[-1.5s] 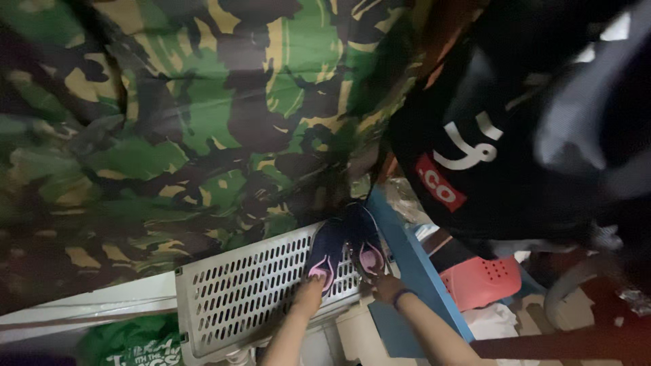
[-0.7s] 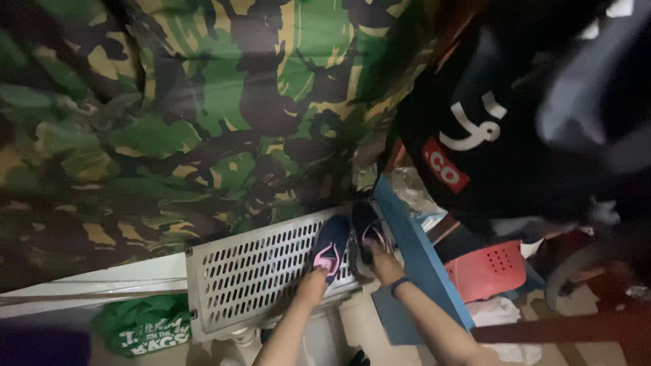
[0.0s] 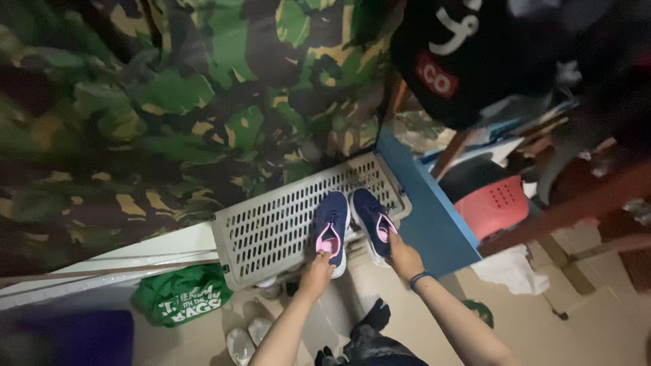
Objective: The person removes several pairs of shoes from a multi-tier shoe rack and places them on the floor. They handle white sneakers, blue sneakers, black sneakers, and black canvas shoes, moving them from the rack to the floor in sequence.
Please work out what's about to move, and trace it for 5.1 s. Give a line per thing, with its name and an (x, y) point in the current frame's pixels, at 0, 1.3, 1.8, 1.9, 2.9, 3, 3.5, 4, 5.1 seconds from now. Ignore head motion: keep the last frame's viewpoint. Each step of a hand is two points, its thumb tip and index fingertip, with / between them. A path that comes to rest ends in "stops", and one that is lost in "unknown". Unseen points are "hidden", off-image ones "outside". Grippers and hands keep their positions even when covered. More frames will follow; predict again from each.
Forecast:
navy sneaker with pink lining: (332, 229) (386, 302) (423, 364) outside outside outside outside (413, 363) (398, 356)
navy sneaker with pink lining: (373, 222) (433, 317) outside outside outside outside outside outside outside
left hand: (333, 267)/(329, 256) (395, 357)/(388, 344) outside outside outside outside outside outside outside
right hand: (388, 260)/(392, 233) outside/(444, 356) outside outside outside outside outside outside outside

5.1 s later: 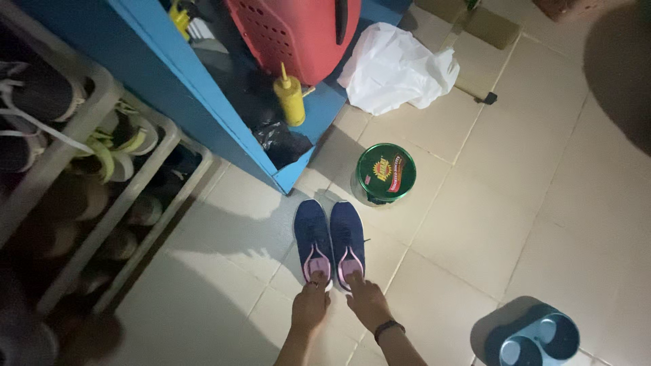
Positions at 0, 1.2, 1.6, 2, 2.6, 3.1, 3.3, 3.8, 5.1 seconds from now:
navy sneaker with pink lining: (313, 242) (275, 209) stops
navy sneaker with pink lining: (348, 242) (310, 210) (310, 210) (310, 210) (310, 210) (310, 210) (310, 210) hidden hidden
left hand: (326, 294)/(320, 271) outside unknown
right hand: (350, 300)/(350, 280) outside unknown

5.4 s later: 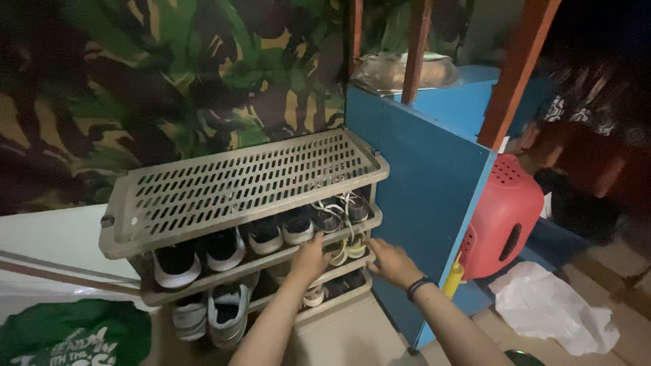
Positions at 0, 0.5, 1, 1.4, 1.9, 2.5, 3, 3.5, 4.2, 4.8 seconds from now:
black canvas shoe with white laces: (329, 216) (329, 216) (329, 216) (331, 209) (331, 208) (331, 211) (329, 216) (330, 239) (323, 268) (286, 315)
left hand: (330, 257)/(321, 233) (331, 241)/(321, 217) (334, 237)/(324, 214) (325, 223)/(324, 220) (323, 214)/(321, 218) (334, 231)/(320, 220) (338, 240)/(324, 234) (330, 267)/(312, 270) (295, 289)/(279, 294) (296, 293)/(284, 297)
right hand: (368, 264)/(364, 241) (371, 261)/(369, 240) (370, 262)/(367, 239) (374, 261)/(372, 240) (376, 262)/(373, 242) (375, 269)/(374, 248) (375, 271)/(373, 251) (374, 275)/(371, 248) (372, 268)/(368, 242) (362, 265)/(359, 249)

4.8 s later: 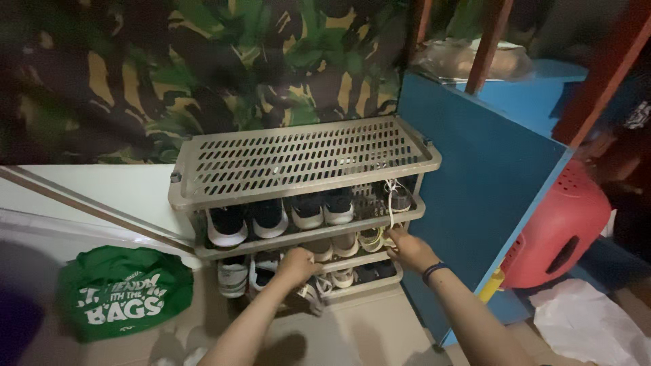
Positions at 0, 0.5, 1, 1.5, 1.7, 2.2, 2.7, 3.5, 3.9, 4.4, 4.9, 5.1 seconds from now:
black canvas shoe with white laces: (311, 288) (311, 291) (319, 279) (320, 285) (323, 285) (326, 283) (325, 284) (317, 284) (319, 280) (318, 282) (331, 279) (339, 279)
black canvas shoe with white laces: (397, 196) (397, 196) (397, 196) (397, 196) (397, 196) (391, 188) (390, 188) (384, 190) (385, 198) (386, 211) (390, 232) (396, 243)
left hand: (321, 269)/(309, 271) (332, 258)/(316, 262) (333, 251)/(320, 259) (334, 249)/(324, 258) (336, 252)/(324, 262) (339, 252)/(330, 258) (337, 252)/(328, 259) (330, 260)/(319, 265) (337, 270)/(323, 263) (330, 291)/(322, 262) (344, 292)/(329, 261) (354, 290)/(338, 261)
right hand: (389, 252)/(388, 235) (374, 248)/(373, 225) (378, 234)/(380, 218) (383, 230)/(385, 210) (382, 225)/(387, 203) (392, 215)/(398, 197) (400, 202)/(403, 191) (384, 199)/(395, 189) (387, 221)/(399, 204) (392, 241)/(409, 225) (398, 267)/(412, 248) (408, 277)/(418, 258)

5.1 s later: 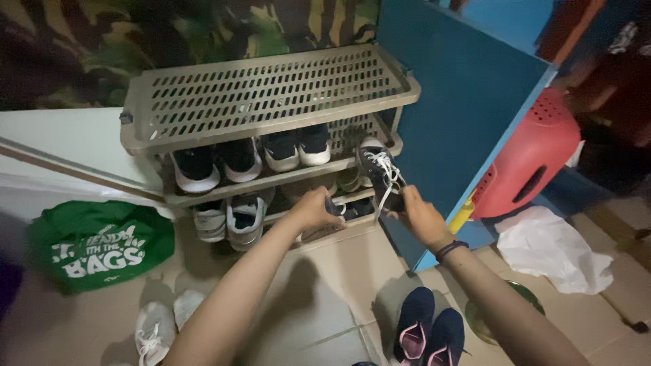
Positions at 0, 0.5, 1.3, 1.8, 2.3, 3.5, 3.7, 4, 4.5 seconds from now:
black canvas shoe with white laces: (328, 219) (350, 222) (377, 244) (433, 281) (521, 325) outside outside outside outside
black canvas shoe with white laces: (382, 177) (394, 203) (419, 247) (483, 289) (596, 358) outside outside outside outside
left hand: (342, 227)/(326, 202) (367, 226)/(350, 195) (395, 249)/(388, 220) (450, 288)/(443, 268) (507, 332)/(510, 297) outside outside outside outside
right hand: (394, 212)/(404, 195) (404, 241)/(417, 218) (419, 265)/(432, 243) (472, 308)/(491, 285) (571, 365)/(598, 345) outside outside outside outside

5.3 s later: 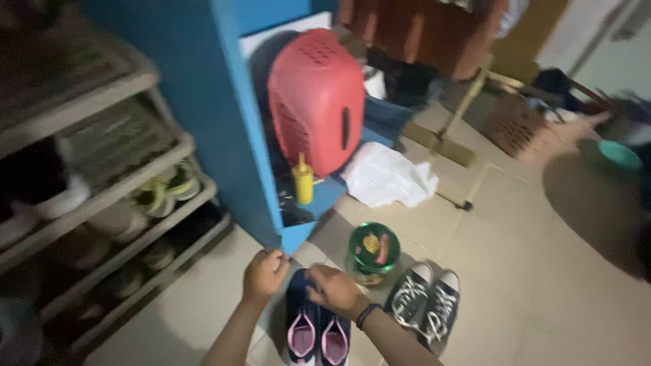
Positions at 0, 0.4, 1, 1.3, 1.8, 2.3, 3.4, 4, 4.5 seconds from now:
black sneaker with white sole: outside outside outside outside outside outside (1, 206) outside outside
black sneaker with white sole: (51, 185) (51, 185) (51, 185) (51, 185) (51, 185) (51, 185) (47, 183) (53, 180) (67, 179)
left hand: (286, 260)/(281, 258) (182, 253)/(175, 255) (79, 259)/(63, 249) (48, 255)/(21, 234) (24, 246)/outside (24, 235)/outside (37, 203)/(17, 192) (24, 217)/outside (32, 239)/(17, 234)
right hand: (308, 293)/(308, 276) (217, 287)/(213, 270) (115, 264)/(115, 242) (92, 251)/(85, 227) (62, 246)/(51, 216) (78, 221)/(71, 197) (79, 203)/(41, 167) (89, 202)/(53, 165) (86, 190)/(74, 164)

